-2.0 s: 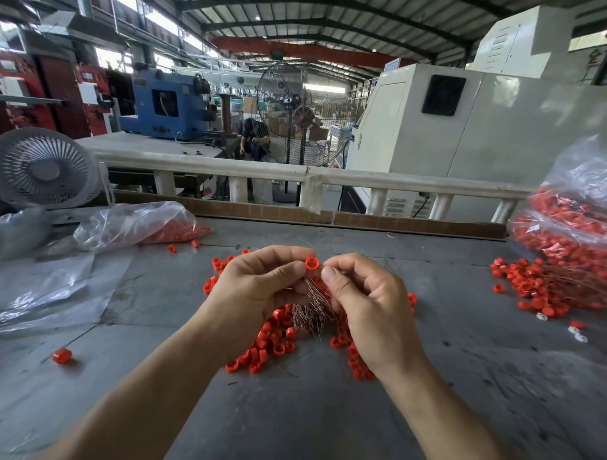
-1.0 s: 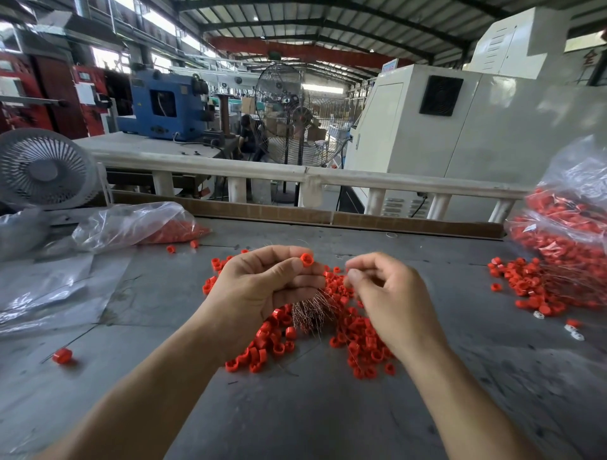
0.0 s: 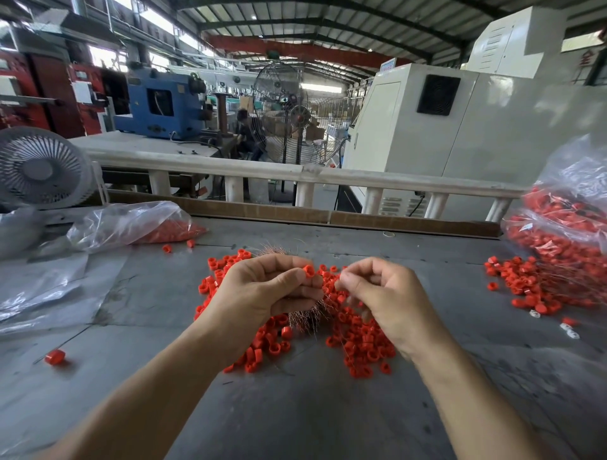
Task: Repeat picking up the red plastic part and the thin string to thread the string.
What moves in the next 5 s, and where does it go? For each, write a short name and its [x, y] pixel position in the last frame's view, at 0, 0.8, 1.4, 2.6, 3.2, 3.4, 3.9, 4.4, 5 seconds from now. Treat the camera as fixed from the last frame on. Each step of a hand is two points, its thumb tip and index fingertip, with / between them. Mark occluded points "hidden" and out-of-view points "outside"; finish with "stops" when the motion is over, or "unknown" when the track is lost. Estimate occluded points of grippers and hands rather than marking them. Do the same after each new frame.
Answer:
red plastic cap: [309, 270] [312, 273] [309, 271] [306, 274] [305, 274] [308, 273] [311, 268] [312, 268] [301, 284]
small red plastic insert: [340, 282] [317, 269] [311, 268] hidden hidden hidden hidden hidden hidden
thin copper-colored string: hidden hidden hidden hidden hidden hidden hidden [302, 272] [290, 284]
left hand: [303, 272]/[311, 270] [308, 274]/[317, 269] [306, 271]/[315, 269] [302, 275]/[313, 283] [304, 275]/[321, 278] [305, 276]/[319, 278] [303, 263]/[311, 266] [298, 267]/[308, 267] [292, 265]/[298, 254]
right hand: [340, 277]/[340, 280] [320, 273]/[320, 269] [317, 277]/[314, 271] [308, 280]/[309, 274] [305, 277]/[309, 272] [314, 278]/[311, 274] [312, 265]/[308, 260] [306, 271]/[311, 259] [296, 289]/[297, 275]

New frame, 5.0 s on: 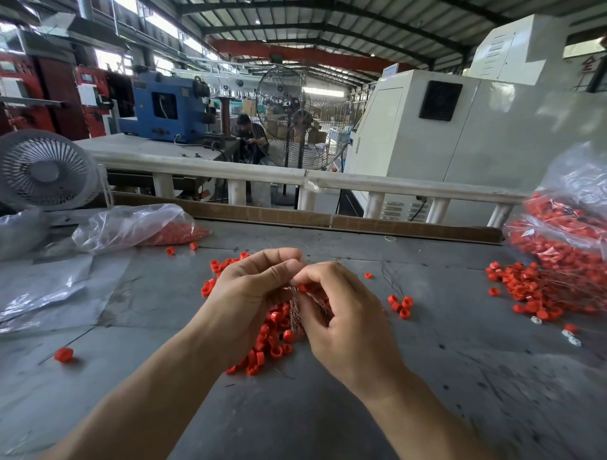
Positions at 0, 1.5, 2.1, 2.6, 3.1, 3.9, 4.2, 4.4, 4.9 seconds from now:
red plastic cap: [303, 287] [392, 284] hidden hidden hidden hidden hidden hidden hidden
thin copper-colored string: [293, 287] [389, 270] hidden hidden hidden hidden hidden hidden hidden
thin copper-colored string: hidden hidden [346, 295] [340, 311] [341, 305] [326, 276] [344, 270] stops
left hand: [295, 268]/[301, 258] [277, 272]/[287, 273] [279, 296]/[277, 293] [324, 346]/[334, 341] [346, 370]/[350, 371] [322, 290]/[323, 294] [312, 286]/[315, 290] [308, 284]/[313, 288] [297, 274]/[299, 274]
right hand: [299, 292]/[300, 279] [389, 285]/[390, 279] [350, 289]/[354, 297] [345, 289]/[348, 301] [345, 286]/[346, 299] [339, 266]/[328, 258] [373, 253]/[365, 253] [393, 253]/[386, 251] [394, 261]/[385, 261]

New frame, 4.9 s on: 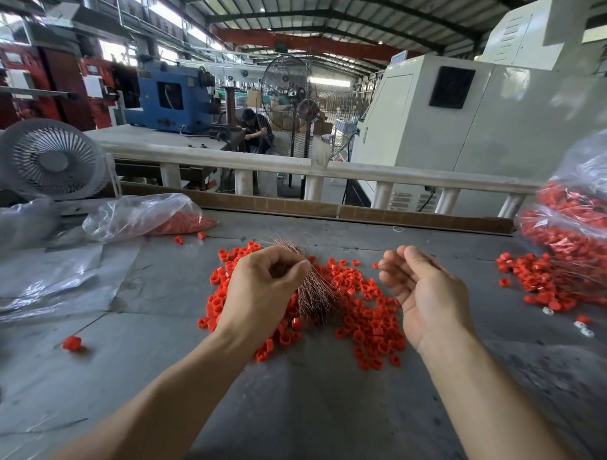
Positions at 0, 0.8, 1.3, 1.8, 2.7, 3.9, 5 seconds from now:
thin copper-colored string: [357, 261] [368, 267] [372, 270] [330, 272] [338, 270] [332, 264] [329, 265]
left hand: [306, 263]/[308, 262] [338, 278]/[335, 306] [341, 297]/[336, 308] [319, 277]/[316, 289] [288, 299]/[286, 290] [323, 278]/[328, 260] [320, 273]/[326, 256]
right hand: [404, 250]/[395, 250] [406, 244]/[398, 245] [410, 241]/[401, 241] [338, 263]/[328, 253] [345, 270]/[344, 276] [335, 265]/[330, 263] [333, 267]/[330, 274]

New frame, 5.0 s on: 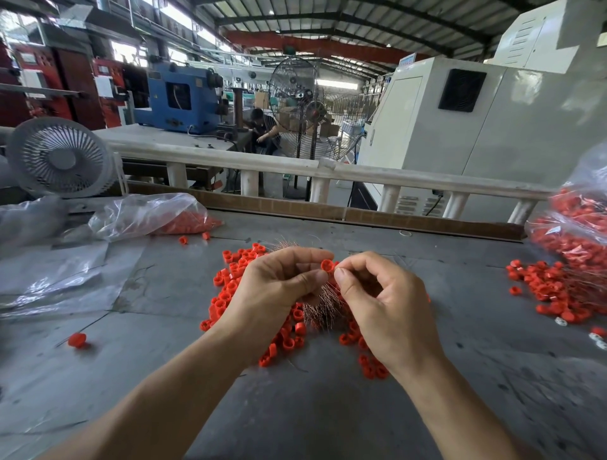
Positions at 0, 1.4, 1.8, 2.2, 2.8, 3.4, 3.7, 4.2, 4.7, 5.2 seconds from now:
thin copper-colored string: [335, 269] [337, 271] [337, 271] [336, 271] [337, 272] [345, 273] [348, 275] [342, 258] [326, 254] [340, 268]
red plastic cap: [328, 266] [329, 269] [330, 269] [328, 268] [330, 270] [333, 264] [335, 266] [306, 244] [312, 251] [329, 267]
left hand: [325, 277]/[332, 260] [316, 277]/[328, 263] [321, 275]/[330, 265] [319, 273]/[331, 261] [319, 276]/[330, 262] [326, 269]/[333, 260] [331, 268]/[339, 259] [302, 254]/[305, 243] [308, 260]/[309, 248] [322, 275]/[327, 265]
right hand: [339, 271]/[336, 279] [340, 273]/[337, 273] [339, 272]/[337, 273] [339, 272]/[336, 272] [340, 273]/[337, 273] [351, 273]/[343, 246] [351, 283]/[338, 244] [381, 274]/[376, 277] [354, 313]/[358, 318] [353, 263]/[354, 259]

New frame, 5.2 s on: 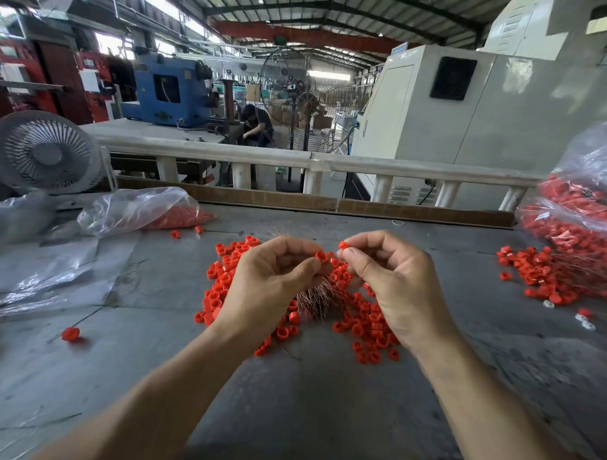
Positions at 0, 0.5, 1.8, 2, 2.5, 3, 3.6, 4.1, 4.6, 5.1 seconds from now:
thin copper-colored string: [332, 257] hidden hidden hidden hidden hidden hidden hidden [314, 260] [311, 261]
small red plastic insert: [343, 246] [329, 258] [327, 261] [326, 261] hidden hidden hidden hidden hidden hidden
left hand: [314, 264]/[319, 254] [323, 274]/[329, 262] [317, 273]/[326, 264] [317, 272]/[324, 262] [316, 269]/[322, 263] [319, 265]/[325, 267] [313, 256]/[321, 262] [316, 258]/[324, 265] [314, 254]/[316, 253] [305, 250]/[307, 253]
right hand: [345, 252]/[345, 248] [328, 264]/[332, 258] [330, 271]/[331, 267] [332, 269]/[328, 261] [323, 274]/[327, 260] [323, 270]/[327, 263] [325, 256]/[328, 254] [336, 258]/[334, 257] [316, 261]/[319, 240] [318, 272]/[314, 255]

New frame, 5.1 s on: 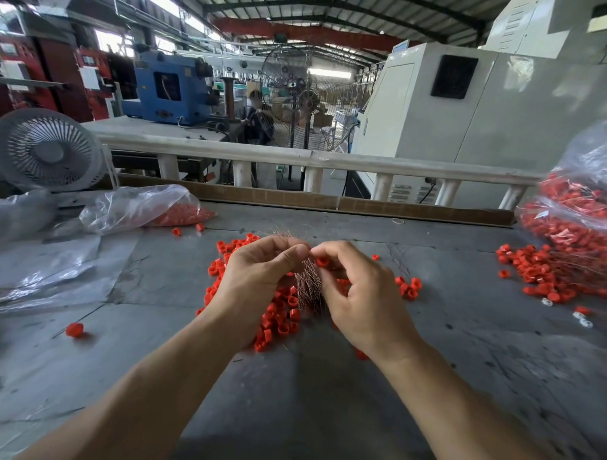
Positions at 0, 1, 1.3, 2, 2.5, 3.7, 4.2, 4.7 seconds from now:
thin copper-colored string: [312, 258] [399, 264] hidden hidden hidden hidden hidden hidden
red plastic cap: [322, 261] [401, 280] hidden hidden hidden hidden hidden hidden
thin copper-colored string: hidden hidden hidden hidden hidden hidden [336, 289] [342, 274]
left hand: [306, 247]/[308, 251] [288, 264]/[292, 270] [288, 269]/[289, 275] [290, 270]/[292, 276] [295, 273]/[296, 280] [299, 284]/[295, 275] [338, 309]/[334, 308] [329, 300]/[331, 293]
right hand: [319, 269]/[315, 252] [408, 279]/[411, 275] [401, 271]/[398, 264] [392, 261]/[382, 260] [421, 247]/[423, 240] [329, 276]/[333, 278] [338, 282]/[350, 293] [351, 258]/[359, 273]

